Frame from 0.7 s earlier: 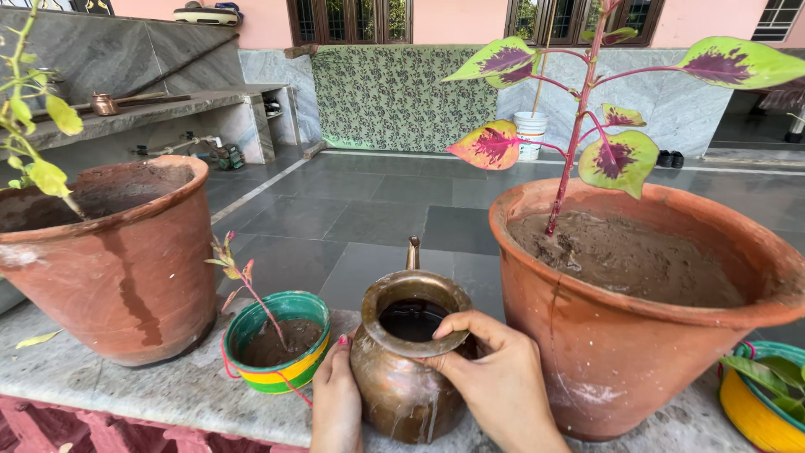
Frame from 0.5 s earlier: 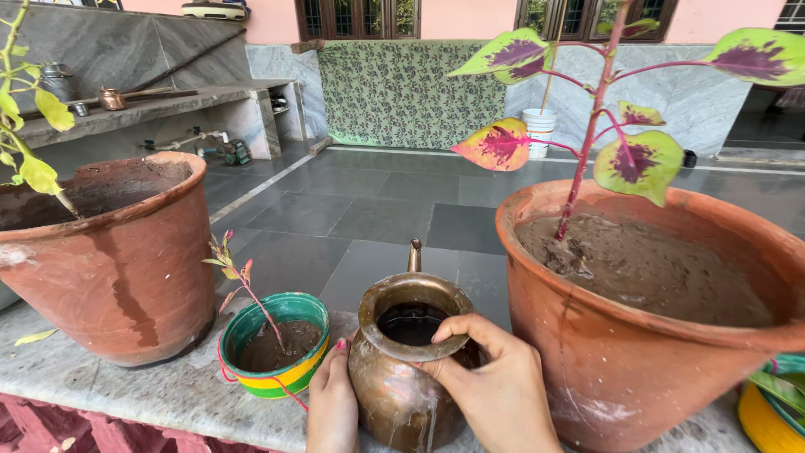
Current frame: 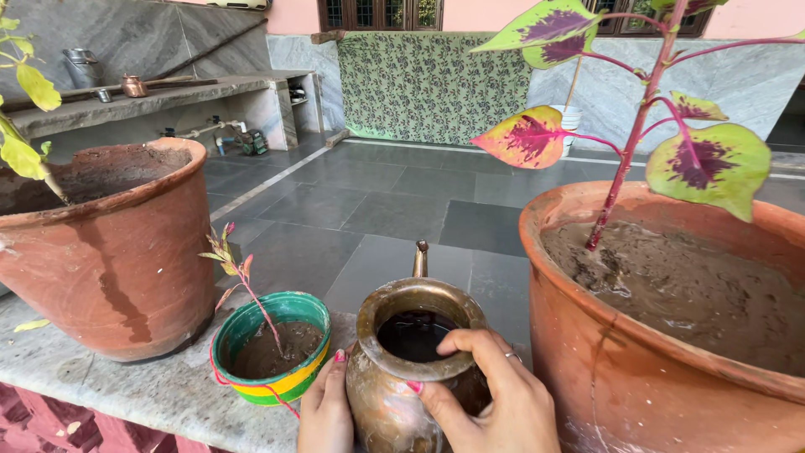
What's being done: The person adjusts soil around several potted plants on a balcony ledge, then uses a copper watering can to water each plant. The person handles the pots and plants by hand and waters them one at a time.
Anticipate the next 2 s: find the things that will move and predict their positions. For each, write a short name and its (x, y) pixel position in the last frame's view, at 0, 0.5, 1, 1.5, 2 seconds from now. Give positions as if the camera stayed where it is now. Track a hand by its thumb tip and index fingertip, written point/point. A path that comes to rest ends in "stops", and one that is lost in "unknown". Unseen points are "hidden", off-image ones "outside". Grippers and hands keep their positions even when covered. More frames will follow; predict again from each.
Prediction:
copper watering pot with spout: (415, 374) (421, 371) (412, 377) (350, 392) (350, 392)
left hand: (338, 359)/(361, 347) (349, 358)/(370, 350) (366, 362)/(381, 340) (280, 407)/(285, 372) (231, 385)/(236, 350)
right hand: (429, 387)/(448, 347) (437, 388)/(457, 340) (444, 378)/(481, 312) (399, 417)/(425, 388) (294, 442)/(303, 420)

